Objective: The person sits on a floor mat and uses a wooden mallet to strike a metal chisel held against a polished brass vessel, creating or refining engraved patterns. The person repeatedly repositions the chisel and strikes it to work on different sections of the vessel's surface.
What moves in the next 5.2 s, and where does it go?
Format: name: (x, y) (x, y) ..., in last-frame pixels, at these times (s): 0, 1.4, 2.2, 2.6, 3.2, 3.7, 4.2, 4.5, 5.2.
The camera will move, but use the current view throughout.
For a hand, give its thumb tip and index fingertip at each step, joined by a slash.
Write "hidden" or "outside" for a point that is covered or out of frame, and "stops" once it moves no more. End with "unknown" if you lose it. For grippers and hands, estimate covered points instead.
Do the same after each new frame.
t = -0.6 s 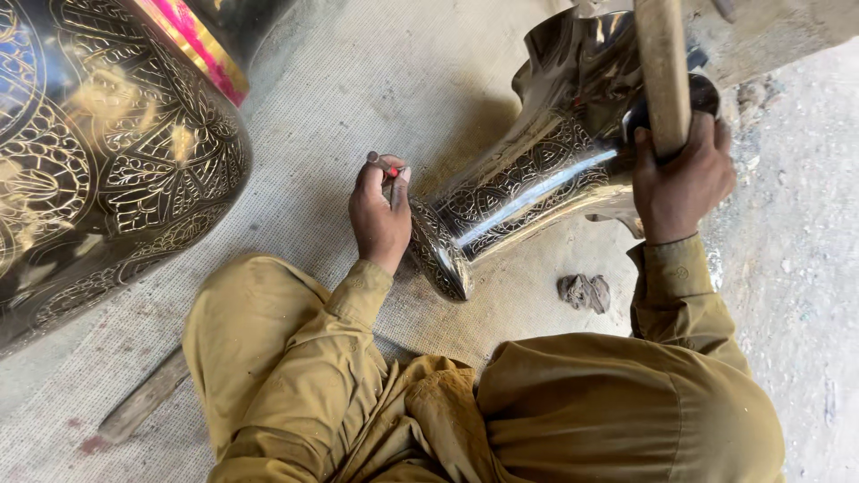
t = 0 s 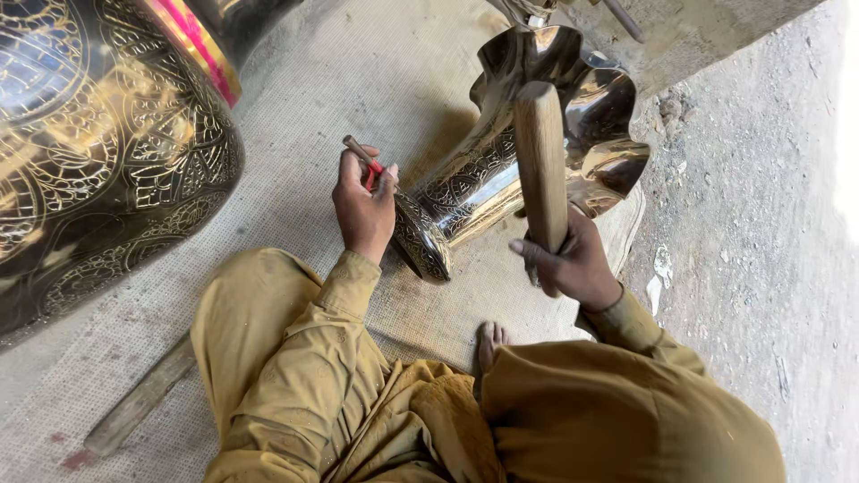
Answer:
wooden mallet stick: (542, 181) (466, 150) (485, 149) (486, 159) (442, 146) (469, 153) (493, 163) (482, 160) (476, 161)
metal chisel with red band: (372, 164) (401, 214) (409, 212) (413, 210) (399, 219) (407, 220) (415, 216) (407, 224) (414, 221)
left hand: (397, 157)/(379, 144) (421, 223)/(404, 209) (427, 220)/(416, 200) (431, 218)/(424, 194) (421, 222)/(406, 216) (426, 227)/(416, 211) (431, 226)/(425, 202) (427, 228)/(415, 221) (432, 231)/(425, 212)
right hand: (516, 246)/(525, 223) (490, 148)/(477, 142) (498, 143)/(491, 146) (501, 154)/(492, 147) (487, 136)/(480, 145) (497, 147)/(487, 152) (510, 156)/(500, 162) (501, 155)/(483, 150) (502, 153)/(495, 152)

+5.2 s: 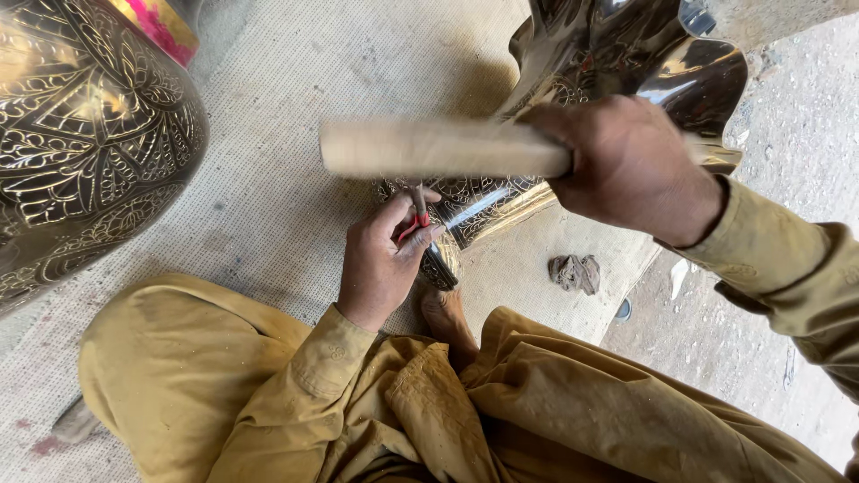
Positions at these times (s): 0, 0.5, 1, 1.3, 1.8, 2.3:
wooden mallet stick: (507, 149) (501, 150) (541, 175) (527, 170) (503, 171) (533, 193)
metal chisel with red band: (421, 215) (424, 217) (421, 228) (428, 227) (424, 231) (422, 238)
left hand: (442, 229)/(436, 204) (442, 230)/(436, 206) (439, 236)/(428, 224) (446, 237)/(442, 216) (443, 239)/(433, 229) (441, 243)/(424, 241)
right hand: (544, 142)/(534, 139) (538, 159)/(527, 153) (545, 155)/(530, 153) (554, 167)/(532, 156) (544, 188)/(531, 166) (545, 181)/(542, 176)

